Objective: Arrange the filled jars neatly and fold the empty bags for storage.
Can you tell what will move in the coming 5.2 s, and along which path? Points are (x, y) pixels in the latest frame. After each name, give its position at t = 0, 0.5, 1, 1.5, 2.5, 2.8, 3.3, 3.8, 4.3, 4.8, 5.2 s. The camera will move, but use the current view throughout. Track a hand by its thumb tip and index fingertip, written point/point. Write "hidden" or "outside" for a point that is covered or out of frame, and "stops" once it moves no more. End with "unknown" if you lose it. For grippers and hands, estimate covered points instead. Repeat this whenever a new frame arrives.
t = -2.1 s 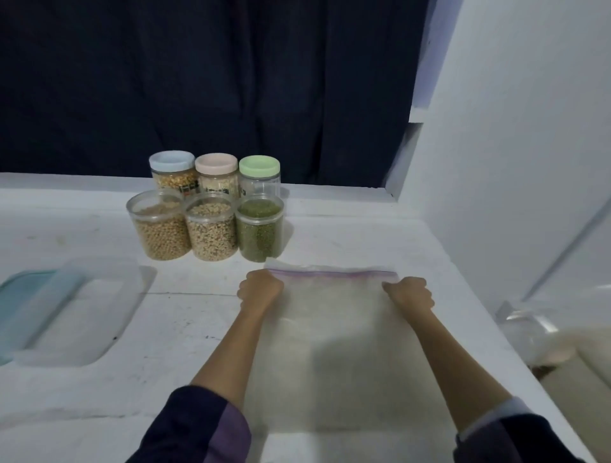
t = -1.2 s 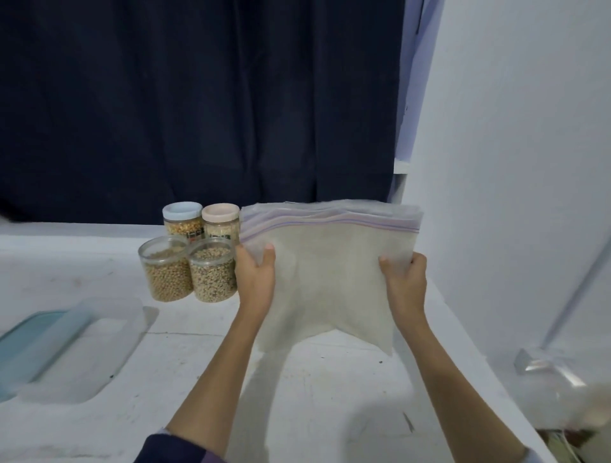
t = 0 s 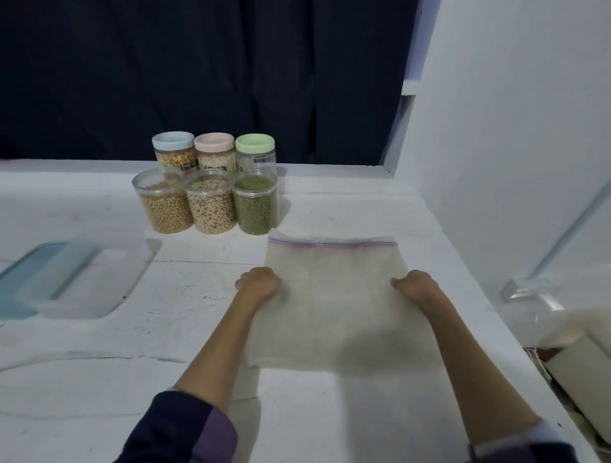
stack of clear zip bags: (336, 301) (336, 285) (333, 288) (331, 254) (355, 259) (356, 264) (344, 270) (343, 257) (342, 247) (343, 242) (344, 259)
left hand: (269, 279)/(261, 276) (270, 250)/(261, 244) (257, 292)/(272, 276) (257, 260)/(259, 279) (343, 240)/(340, 246) (318, 270)/(340, 257) (314, 289)/(317, 295) (311, 304)/(323, 275) (316, 244)/(312, 270) (341, 275)/(325, 255) (328, 240)/(308, 241)
right hand: (394, 278)/(405, 284) (407, 259)/(401, 255) (418, 303)/(395, 278) (398, 264)/(409, 282) (371, 294)/(362, 294) (389, 295)/(369, 281) (386, 299)/(364, 289) (374, 266)/(391, 284) (375, 255)/(382, 268) (374, 263)/(365, 257) (362, 249)/(379, 252)

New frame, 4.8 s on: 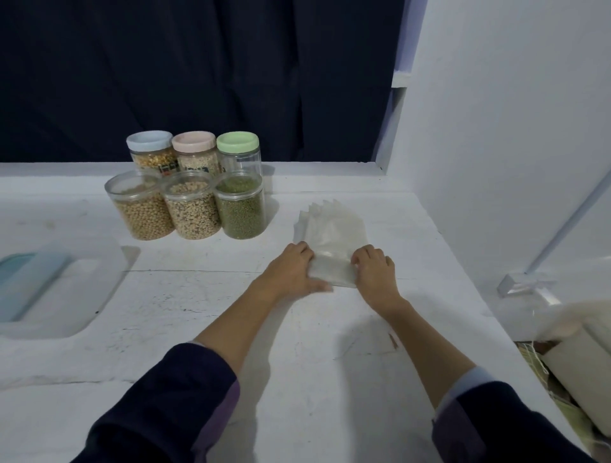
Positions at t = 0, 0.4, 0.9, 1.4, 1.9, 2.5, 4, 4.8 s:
stack of clear zip bags: (332, 245) (333, 264) (330, 278) (326, 282) (334, 301) (266, 295) (81, 301) (69, 289)
teal container lid: (19, 285) (19, 285) (19, 285) (19, 285) (19, 285) (19, 285) (19, 285) (5, 301)
left hand: (330, 281)/(313, 259) (315, 245)/(294, 246) (303, 240)/(287, 250) (298, 244)/(278, 246) (297, 255)/(290, 267) (216, 217)/(230, 250) (85, 259)/(71, 228) outside
right hand: (366, 267)/(356, 260) (352, 255)/(370, 256) (351, 252)/(362, 253) (349, 256)/(355, 243) (339, 240)/(348, 277) (245, 263)/(260, 264) (78, 271)/(103, 251) (69, 274)/(88, 256)

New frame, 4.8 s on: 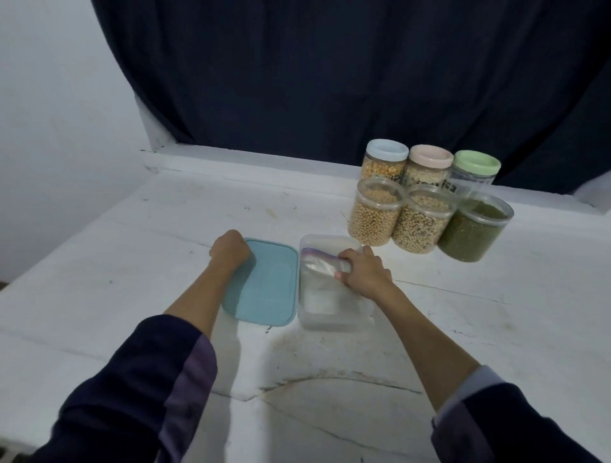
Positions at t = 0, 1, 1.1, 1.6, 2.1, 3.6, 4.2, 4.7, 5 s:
clear plastic container: (334, 285) (334, 285) (334, 285) (335, 302) (336, 296) (324, 231) (341, 275) (451, 311) (530, 320)
teal container lid: (262, 282) (338, 270) (338, 270) (335, 272) (337, 269) (322, 222) (340, 255) (447, 294) (524, 303)
left hand: (237, 248)/(231, 246) (304, 288)/(310, 287) (292, 293)/(312, 290) (302, 268)/(302, 274) (307, 252)/(301, 264) (292, 219)/(304, 242) (322, 256)/(312, 263) (452, 299)/(424, 289) (524, 302)/(487, 283)
right hand: (335, 271)/(338, 254) (378, 251)/(371, 253) (359, 254)/(366, 252) (361, 264)/(367, 260) (366, 259)/(360, 254) (371, 207)/(375, 205) (359, 250)/(367, 275) (470, 293)/(471, 318) (552, 309)/(571, 305)

